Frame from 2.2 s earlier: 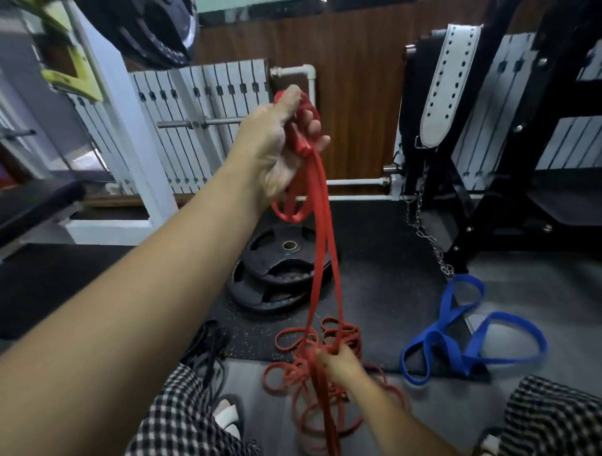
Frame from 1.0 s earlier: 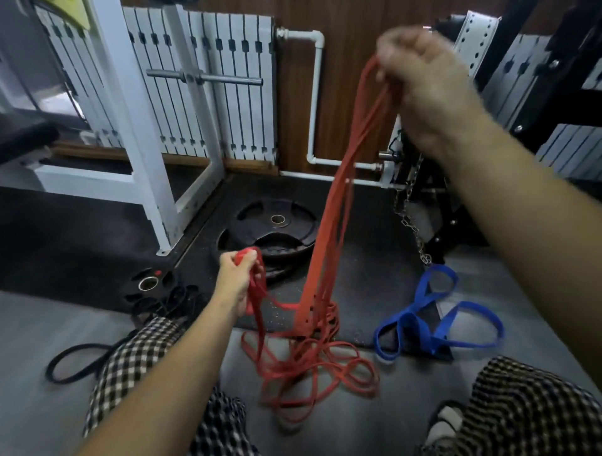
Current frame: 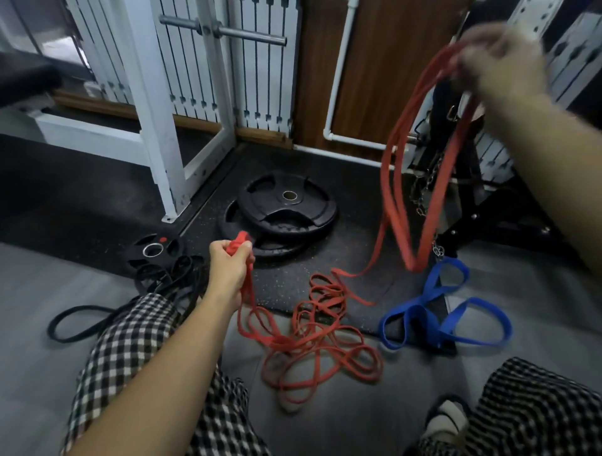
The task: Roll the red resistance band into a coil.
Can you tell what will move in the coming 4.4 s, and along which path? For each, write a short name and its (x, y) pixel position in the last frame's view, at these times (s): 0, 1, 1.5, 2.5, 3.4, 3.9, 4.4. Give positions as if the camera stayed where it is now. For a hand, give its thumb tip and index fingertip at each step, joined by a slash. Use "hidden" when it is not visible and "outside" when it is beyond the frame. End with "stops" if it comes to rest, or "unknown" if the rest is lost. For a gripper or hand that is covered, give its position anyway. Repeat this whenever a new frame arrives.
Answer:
wide red resistance band: (423, 150) (359, 244) (352, 238) (354, 224) (362, 234) (364, 228) (359, 228)
tangle of thin red bands: (310, 338) (341, 309) stops
left hand: (247, 242)/(240, 243) (349, 251)/(345, 225) (350, 245)/(355, 230) (346, 223)/(344, 215) (346, 230)/(349, 228) (349, 231)/(353, 230) (351, 237)/(353, 232)
right hand: (458, 59)/(454, 42) (355, 236)/(357, 223) (351, 239)/(352, 222) (359, 234)/(355, 228) (367, 231)/(368, 221) (372, 229)/(365, 219) (358, 236)/(363, 216)

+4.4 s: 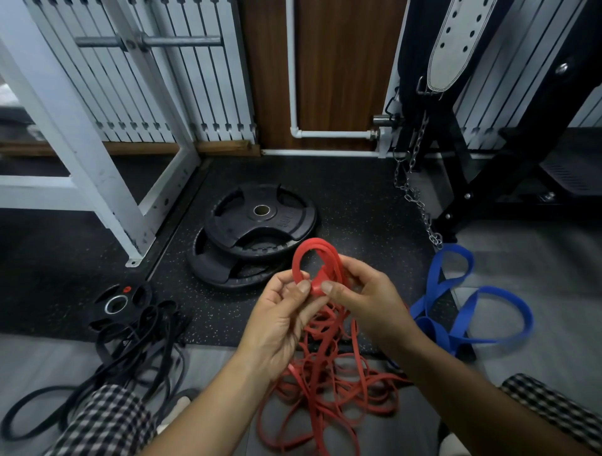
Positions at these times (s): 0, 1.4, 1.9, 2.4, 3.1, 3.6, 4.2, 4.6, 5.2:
wide red resistance band: (318, 271) (305, 288) (313, 304) (303, 283) (316, 286) (319, 308) (316, 304) (309, 288) (305, 281)
left hand: (310, 282)/(312, 276) (286, 259)/(294, 255) (321, 295)/(321, 280) (289, 262)/(295, 255) (296, 267)/(302, 259) (320, 293)/(314, 284) (314, 284)/(316, 279) (297, 268)/(303, 262) (279, 262)/(283, 255)
right hand: (318, 282)/(317, 256) (311, 299)/(306, 291) (314, 311)/(316, 292) (313, 302)/(309, 293) (325, 292)/(319, 289) (329, 305)/(324, 296) (328, 301)/(330, 290) (334, 289)/(326, 285) (322, 295)/(316, 283)

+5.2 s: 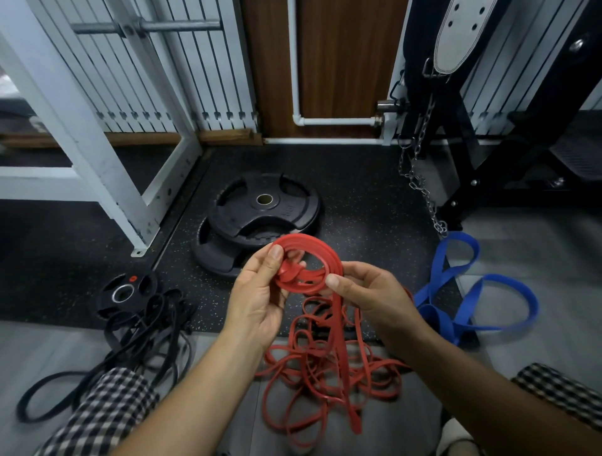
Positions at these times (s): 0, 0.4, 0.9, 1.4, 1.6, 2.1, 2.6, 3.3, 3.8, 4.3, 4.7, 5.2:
wide red resistance band: (308, 267) (322, 275) (315, 292) (317, 284) (319, 284) (320, 291) (322, 294) (312, 285) (316, 282) (316, 303) (316, 289) (314, 314)
left hand: (282, 247)/(285, 241) (303, 258)/(301, 243) (322, 279)/(321, 269) (318, 268)/(317, 257) (319, 266)/(321, 254) (322, 275)/(320, 262) (322, 271)/(329, 263) (298, 252)/(304, 251) (302, 252)/(307, 249) (325, 290)/(323, 282) (318, 273)/(313, 270) (330, 300)/(330, 285)
right hand: (325, 281)/(319, 269) (338, 278)/(330, 270) (327, 294)/(327, 278) (335, 279)/(333, 270) (336, 275)/(330, 270) (329, 284)/(329, 273) (331, 282)/(330, 273) (323, 294)/(322, 288) (332, 284)/(328, 282) (327, 306)/(327, 288) (330, 292)/(333, 281) (329, 304)/(328, 299)

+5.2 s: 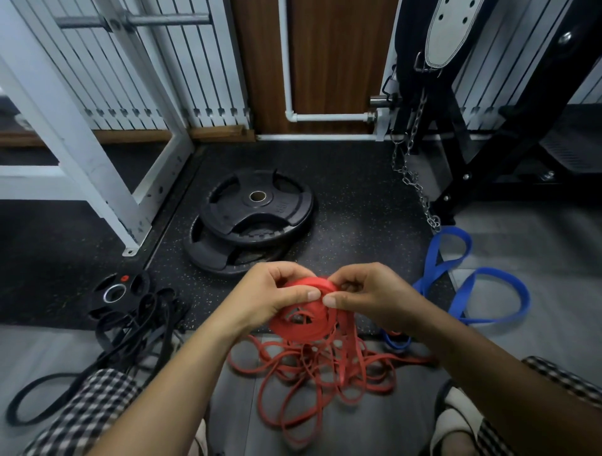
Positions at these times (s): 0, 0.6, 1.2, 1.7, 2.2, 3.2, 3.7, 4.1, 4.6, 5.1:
wide red resistance band: (306, 310) (305, 293) (299, 279) (300, 278) (303, 306) (296, 296) (292, 290) (294, 284) (303, 288) (303, 296)
left hand: (321, 295)/(322, 280) (310, 269)/(312, 264) (290, 248)/(298, 245) (287, 247)/(291, 241) (305, 263)/(308, 270) (308, 267)/(308, 263) (305, 261)/(306, 256) (294, 248)/(295, 246) (294, 247)/(291, 236) (311, 277)/(305, 271)
right hand: (320, 300)/(319, 294) (326, 282)/(322, 268) (318, 276)/(307, 274) (323, 279)/(314, 281) (324, 293)/(314, 292) (327, 269)/(320, 278) (326, 275)/(312, 275) (316, 287)/(309, 278) (326, 283)/(315, 279) (326, 286)/(320, 281)

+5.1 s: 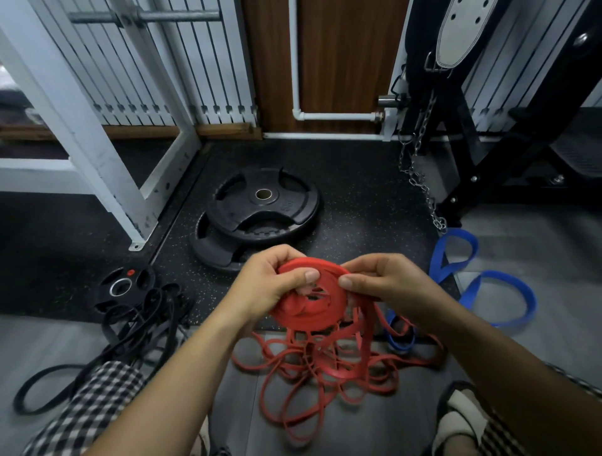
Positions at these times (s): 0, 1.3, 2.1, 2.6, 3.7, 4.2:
wide red resistance band: (310, 294) (302, 286) (306, 282) (317, 279) (308, 294) (329, 326)
left hand: (319, 275)/(313, 270) (303, 259)/(308, 254) (300, 251)/(305, 246) (301, 249)/(308, 251) (309, 257)/(311, 253) (328, 286)/(335, 278)
right hand: (334, 285)/(328, 279) (338, 271)/(322, 272) (339, 272)/(324, 275) (337, 272)/(326, 279) (538, 447)/(551, 440) (453, 387)/(469, 386)

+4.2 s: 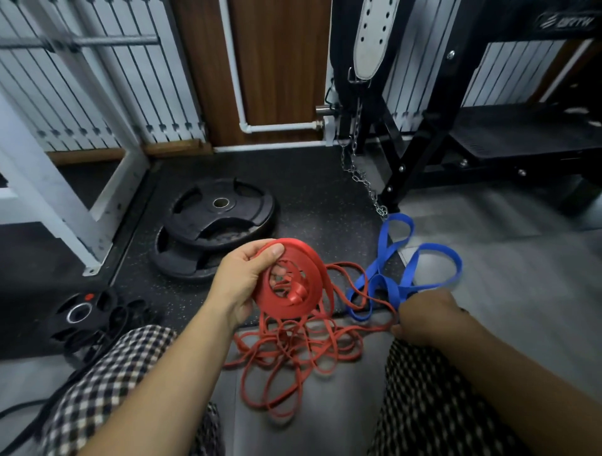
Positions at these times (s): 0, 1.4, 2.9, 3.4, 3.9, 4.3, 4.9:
wide red resistance band: (288, 279) (313, 277) (309, 261) (310, 252) (319, 252) (308, 268) (306, 265)
left hand: (283, 247)/(288, 242) (310, 245)/(315, 241) (306, 233)/(310, 230) (291, 223)/(296, 220) (298, 226)/(304, 227) (303, 231)/(303, 239) (304, 230)/(305, 233)
right hand: (391, 316)/(404, 316) (324, 259)/(321, 256) (333, 256)/(322, 247) (333, 250)/(326, 260) (340, 250)/(332, 252) (330, 263)/(322, 265) (339, 247)/(336, 241)

